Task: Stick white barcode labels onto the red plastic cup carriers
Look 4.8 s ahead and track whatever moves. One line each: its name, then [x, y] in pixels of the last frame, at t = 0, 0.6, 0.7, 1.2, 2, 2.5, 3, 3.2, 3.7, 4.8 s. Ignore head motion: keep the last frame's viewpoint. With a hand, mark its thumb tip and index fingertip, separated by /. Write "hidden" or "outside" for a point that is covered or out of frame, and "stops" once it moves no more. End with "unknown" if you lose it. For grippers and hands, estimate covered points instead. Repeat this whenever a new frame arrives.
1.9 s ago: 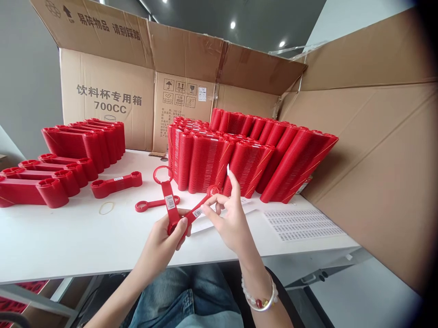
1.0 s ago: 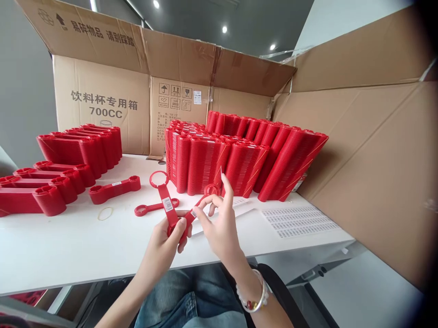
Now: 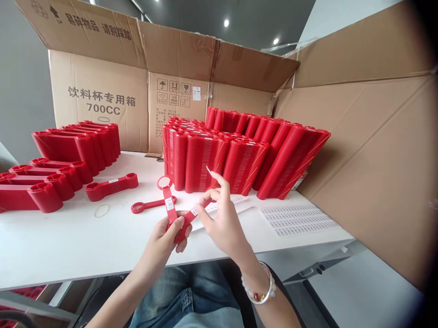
bunch of red plastic cup carriers: [174, 218] [175, 218] [175, 218] [173, 217] [165, 216] [170, 216] [174, 219] [190, 221] [172, 213] [172, 214]
white barcode label: [194, 211] [194, 212] [194, 212] [192, 211] [185, 208] [193, 211] [196, 212] [189, 209] [172, 201] [172, 201]
white barcode label: [209, 169] [205, 177] [204, 179] [201, 183] [205, 163] [229, 160] [259, 156] [226, 137] [199, 211] [194, 212]
left hand: [185, 214]/[190, 222] [185, 215]/[191, 217] [185, 215]/[190, 217] [184, 214]/[190, 216] [177, 212]/[182, 214] [182, 214]/[185, 218] [188, 224]/[189, 232] [197, 238]/[195, 247] [184, 214]/[187, 221] [185, 213]/[187, 220]
right hand: [200, 202]/[208, 172] [198, 204]/[204, 181] [198, 204]/[204, 182] [198, 205]/[200, 185] [191, 195]/[204, 167] [203, 191]/[226, 165] [223, 185]/[256, 158] [204, 176]/[227, 141] [204, 203]/[206, 209] [199, 204]/[200, 209]

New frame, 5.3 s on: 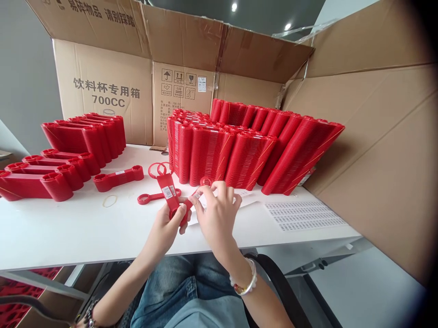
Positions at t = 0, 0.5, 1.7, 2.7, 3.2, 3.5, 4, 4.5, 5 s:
bunch of red plastic cup carriers: [173, 201] [177, 204] [147, 191] [175, 207] [172, 208] [169, 207] [173, 206] stops
strip of barcode labels: [224, 206] [224, 206] [220, 207] [227, 229] stops
white barcode label: [200, 203] [200, 203] [167, 180] [185, 198] [183, 198] [181, 197] [186, 197] stops
white barcode label: hidden hidden hidden hidden hidden hidden [196, 194] [211, 182] [207, 182]
left hand: [187, 202]/[190, 206] [189, 205]/[192, 212] [162, 189]/[162, 197] [183, 203]/[181, 208] [181, 204]/[180, 209] [180, 206]/[178, 209] [183, 203]/[181, 208] stops
right hand: [193, 194]/[200, 190] [202, 183]/[228, 163] [208, 210]/[206, 200] [200, 223]/[199, 225] [194, 216]/[193, 218] [196, 222]/[196, 223] [200, 218]/[194, 196] [209, 215]/[208, 185] [209, 214]/[208, 183]

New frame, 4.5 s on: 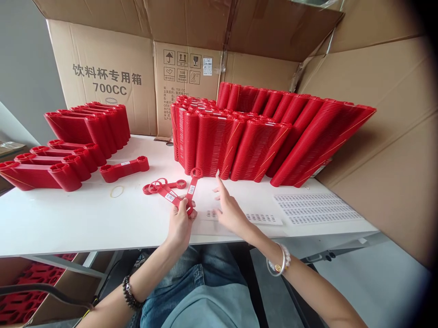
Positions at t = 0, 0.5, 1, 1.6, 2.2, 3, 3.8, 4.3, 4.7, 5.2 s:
bunch of red plastic cup carriers: [179, 199] [180, 198] [194, 199] [213, 214] [196, 202] [195, 201] [194, 204] [195, 203] [210, 217] [200, 202]
white barcode label: [192, 190] [193, 190] [215, 196] hidden hidden hidden hidden hidden hidden hidden
white barcode label: hidden hidden hidden [237, 150] [219, 200] [217, 201] [225, 206] [222, 203] [226, 213] hidden
white barcode label: hidden hidden hidden [244, 135] [228, 174] [224, 177] [247, 169] [262, 163] [282, 167] [229, 206]
white barcode label: [218, 173] [214, 173] [273, 143] [263, 117] [242, 142] [229, 152] [225, 163] [278, 149] [310, 154] [251, 164]
left hand: [190, 196]/[188, 199] [191, 196]/[190, 200] [205, 203]/[208, 207] [220, 226]/[222, 228] [207, 203]/[211, 208] [207, 203]/[211, 209] [211, 211]/[215, 217] [209, 210]/[212, 218] [221, 228]/[217, 239] [213, 210]/[214, 218]
right hand: [216, 207]/[215, 176] [216, 206]/[215, 175] [237, 177]/[267, 146] [223, 178]/[259, 124] [227, 192]/[239, 151] [225, 193]/[228, 159] [217, 198]/[226, 166] [249, 181]/[274, 154] [256, 184]/[305, 158] [240, 199]/[255, 173]

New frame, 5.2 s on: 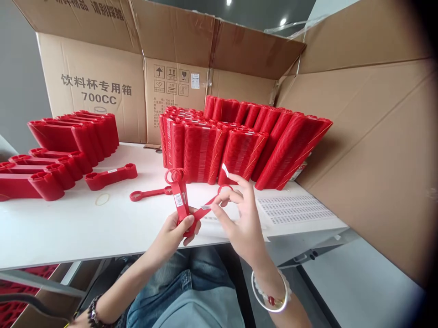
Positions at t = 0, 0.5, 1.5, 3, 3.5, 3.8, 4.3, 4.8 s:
bunch of red plastic cup carriers: [183, 206] [183, 207] [181, 205] [204, 227] [206, 206] [134, 170] [110, 163] [112, 165]
white barcode label: [225, 169] [217, 173] [218, 175] [214, 166] [211, 180] [241, 180] [257, 202] [246, 204]
left hand: [196, 213]/[198, 221] [197, 212]/[197, 221] [196, 212]/[198, 219] [202, 264]/[209, 260] [195, 220]/[195, 223] [139, 175]/[137, 183] [118, 166]/[115, 163] [123, 165]/[116, 167]
right hand: [216, 201]/[228, 177] [208, 201]/[219, 179] [202, 203]/[218, 182] [232, 185]/[217, 170] [206, 191]/[214, 187] [233, 193]/[242, 186] [252, 214]/[258, 208] [242, 216]/[248, 210]

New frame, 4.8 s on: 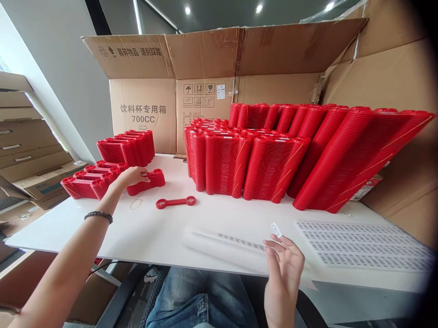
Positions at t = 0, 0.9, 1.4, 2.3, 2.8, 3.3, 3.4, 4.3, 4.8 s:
bunch of red plastic cup carriers: [176, 202] [176, 202] [176, 202] [190, 206] [222, 226] [205, 223] [199, 220] stops
white barcode label: [276, 230] [274, 232] [272, 235] [247, 224] [268, 177] [215, 182] [207, 186] [200, 218] [202, 220]
left hand: [153, 174]/[148, 176] [150, 177]/[148, 176] [159, 179]/[156, 170] [179, 209]/[182, 210] [209, 230]/[211, 230] [195, 229]/[201, 224] [190, 228]/[198, 222] [192, 229]/[201, 223] [194, 229]/[203, 225]
right hand: [269, 245]/[278, 237] [269, 246]/[277, 238] [266, 249]/[273, 239] [242, 241]/[247, 230] [245, 203]/[266, 180] [211, 219]/[219, 193] [207, 217]/[210, 200] [207, 208]/[209, 218] [209, 209]/[210, 219]

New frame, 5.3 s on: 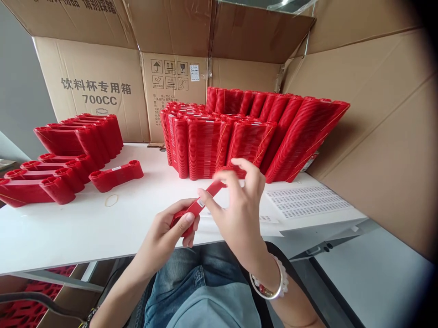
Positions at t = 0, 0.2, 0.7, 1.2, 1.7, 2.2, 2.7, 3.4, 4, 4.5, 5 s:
bunch of red plastic cup carriers: [199, 203] [203, 206] [182, 187] [196, 195] [195, 195] [196, 195] [196, 196] [211, 198] [224, 202] [205, 209] [203, 207]
strip of barcode labels: [229, 223] [229, 223] [231, 220] [235, 225] [235, 222] [234, 223] [233, 222] [214, 212] stops
white barcode label: [201, 201] [207, 203] [182, 184] [197, 192] [196, 192] [197, 191] [197, 193] [212, 196] [204, 197] [196, 197] [195, 195]
white barcode label: hidden hidden hidden hidden hidden hidden hidden [254, 180] [269, 173] [225, 196] [220, 200]
white barcode label: hidden hidden hidden hidden hidden hidden hidden [259, 172] [275, 167] [229, 164] [225, 172]
white barcode label: hidden hidden hidden hidden [227, 179] [211, 186] [224, 187] [274, 171] [295, 164] [256, 140] [236, 149]
left hand: [195, 211]/[205, 204] [197, 213]/[207, 208] [185, 189]/[184, 194] [199, 198]/[196, 202] [198, 198]/[196, 202] [198, 197]/[196, 202] [199, 197]/[197, 202] [212, 211]/[209, 207] [217, 220]/[218, 212] [216, 215]/[217, 219] [213, 210]/[215, 214]
right hand: [204, 186]/[213, 176] [211, 180]/[229, 152] [213, 209]/[209, 203] [210, 213]/[206, 215] [220, 207]/[228, 182] [221, 216]/[209, 190] [222, 215]/[224, 188] [239, 192]/[269, 172] [250, 189]/[290, 168] [230, 190]/[251, 150] [225, 191]/[234, 155]

